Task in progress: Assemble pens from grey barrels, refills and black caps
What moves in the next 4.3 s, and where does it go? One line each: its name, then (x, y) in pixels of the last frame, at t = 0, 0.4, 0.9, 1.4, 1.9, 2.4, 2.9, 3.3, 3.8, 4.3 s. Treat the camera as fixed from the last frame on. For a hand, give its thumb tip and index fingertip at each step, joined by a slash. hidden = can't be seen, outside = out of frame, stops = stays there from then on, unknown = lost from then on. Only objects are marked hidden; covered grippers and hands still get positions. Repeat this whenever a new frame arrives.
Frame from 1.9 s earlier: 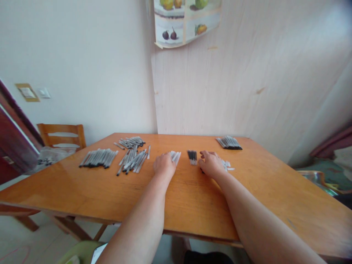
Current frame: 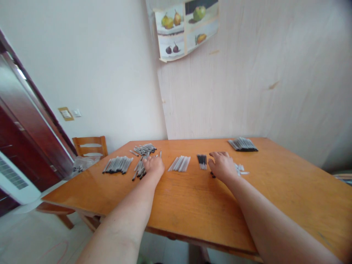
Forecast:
grey pen barrel: (159, 155) (166, 154) (204, 139) (195, 149) (188, 150) (187, 150) (170, 148) (173, 148) (178, 148) (183, 149)
clear pen cap: hidden hidden (200, 152) (198, 160) (196, 160) (196, 160) (207, 156) (226, 148) (224, 163) hidden
small black pen tip: hidden hidden (209, 124) (192, 137) (181, 140) (179, 141) (161, 143) (166, 141) (174, 139) (182, 140)
left hand: (161, 163)/(160, 163) (164, 159)/(162, 162) (200, 153)/(200, 156) (193, 151)/(197, 153) (190, 151)/(191, 151) (190, 150)/(191, 152) (174, 147)/(175, 149) (178, 148)/(178, 150) (183, 150)/(182, 150) (188, 153)/(187, 152)
right hand: (211, 160)/(210, 156) (211, 158)/(210, 154) (204, 153)/(200, 153) (198, 163)/(199, 166) (197, 163)/(197, 167) (197, 163)/(199, 169) (207, 161)/(208, 166) (225, 151)/(225, 154) (230, 163)/(230, 165) (231, 164)/(231, 165)

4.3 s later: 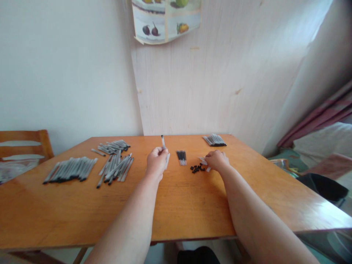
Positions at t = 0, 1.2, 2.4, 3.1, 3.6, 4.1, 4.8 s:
grey pen barrel: (164, 146) (172, 149) (170, 149) (170, 150) (170, 150) (170, 151) (166, 152)
small black pen tip: (162, 136) (184, 153) (182, 156) (182, 157) (182, 158) (182, 159) (187, 157)
left hand: (169, 150)/(168, 150) (179, 151)/(179, 153) (179, 151)/(178, 155) (179, 152)/(178, 156) (179, 152)/(178, 156) (179, 152)/(178, 156) (174, 151)/(174, 155)
right hand: (207, 159)/(207, 159) (187, 153)/(187, 160) (182, 158)/(184, 161) (183, 158)/(185, 163) (183, 159)/(186, 162) (183, 161)/(186, 162) (188, 160)/(189, 160)

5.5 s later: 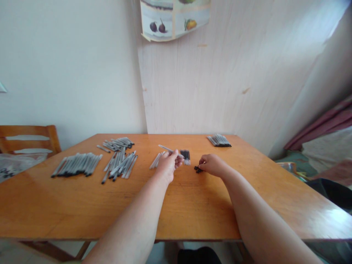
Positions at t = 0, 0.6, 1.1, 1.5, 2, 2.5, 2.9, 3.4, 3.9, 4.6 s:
grey pen barrel: (170, 150) (173, 150) (156, 146) (146, 146) (157, 143) (162, 146) (163, 152) (161, 156) (161, 156) hidden
left hand: (178, 150)/(178, 154) (182, 152)/(181, 155) (166, 146)/(166, 149) (154, 146)/(155, 147) (162, 148)/(158, 147) (161, 153)/(160, 153) (161, 159)/(160, 159) (161, 163)/(160, 160) (163, 161)/(160, 160) (159, 154)/(156, 153)
right hand: (201, 167)/(201, 166) (189, 159)/(190, 164) (192, 161)/(192, 163) (197, 158)/(197, 161) (195, 161)/(197, 163) (192, 162)/(194, 165) (193, 160)/(194, 162) stops

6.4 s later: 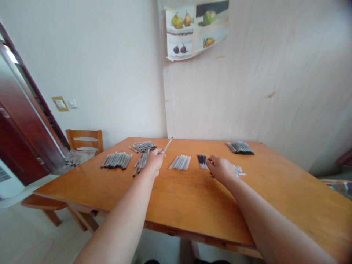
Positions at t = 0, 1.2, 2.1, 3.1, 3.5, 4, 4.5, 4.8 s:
grey pen barrel: (167, 147) (191, 148) (189, 149) (179, 147) (183, 147) (196, 158) (194, 150) (191, 151)
clear pen cap: hidden (198, 158) (198, 158) (227, 163) hidden hidden hidden hidden
small black pen tip: (172, 138) (184, 139) (180, 141) (174, 140) (180, 139) (207, 158) (205, 155) (203, 156)
left hand: (164, 153)/(165, 152) (196, 152)/(197, 153) (195, 150)/(195, 153) (186, 149)/(186, 153) (188, 152)/(188, 153) (195, 160)/(197, 158) (198, 153)/(195, 152) (197, 152)/(197, 155)
right hand: (208, 161)/(209, 163) (201, 160)/(201, 166) (200, 161)/(201, 166) (227, 162)/(229, 165) (229, 162)/(230, 164) (211, 153)/(209, 164) (206, 157)/(206, 164) (206, 157)/(203, 165)

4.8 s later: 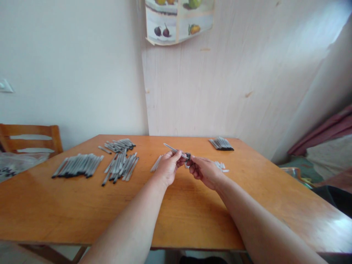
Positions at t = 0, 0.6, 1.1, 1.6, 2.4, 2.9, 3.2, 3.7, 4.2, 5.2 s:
grey pen barrel: (175, 150) (175, 151) (174, 152) (174, 152) (174, 153) (172, 153) stops
small black pen tip: (189, 156) (186, 159) (186, 159) (188, 159) (187, 160) (187, 161) (194, 160) (209, 166) hidden hidden
left hand: (183, 152)/(182, 154) (182, 152)/(181, 155) (182, 152)/(181, 155) (182, 154)/(181, 156) (182, 154)/(181, 156) (179, 152)/(179, 155) (176, 152)/(176, 155) (174, 151)/(175, 154) (174, 151)/(175, 154) (178, 152)/(177, 155)
right hand: (192, 157)/(189, 165) (188, 160)/(191, 164) (189, 161)/(191, 164) (191, 158)/(190, 167) (190, 159)/(190, 166) (190, 162)/(192, 166) (195, 161)/(197, 164) (210, 169)/(210, 170) (208, 164)/(210, 168) (192, 163)/(192, 165)

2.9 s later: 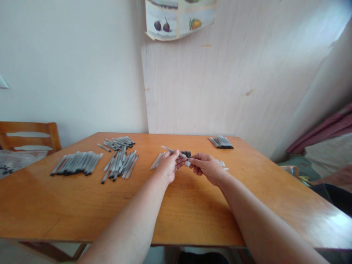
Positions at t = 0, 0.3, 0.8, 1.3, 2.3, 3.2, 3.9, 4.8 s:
grey pen barrel: (172, 151) (170, 151) (169, 152) (169, 151) (171, 151) (151, 144) (153, 144) (158, 155)
small black pen tip: (188, 159) (194, 158) (209, 164) hidden hidden hidden hidden hidden
left hand: (179, 150)/(180, 153) (176, 150)/(177, 153) (174, 149)/(175, 152) (174, 149)/(175, 152) (178, 150)/(177, 153) (159, 147)/(154, 144) (156, 150)/(155, 148) (154, 161)/(155, 159)
right hand: (190, 160)/(192, 164) (195, 159)/(197, 162) (210, 168)/(210, 168) (207, 162)/(210, 166) (192, 161)/(192, 163) (199, 159)/(200, 162) (192, 163)/(195, 165) (196, 156)/(199, 162)

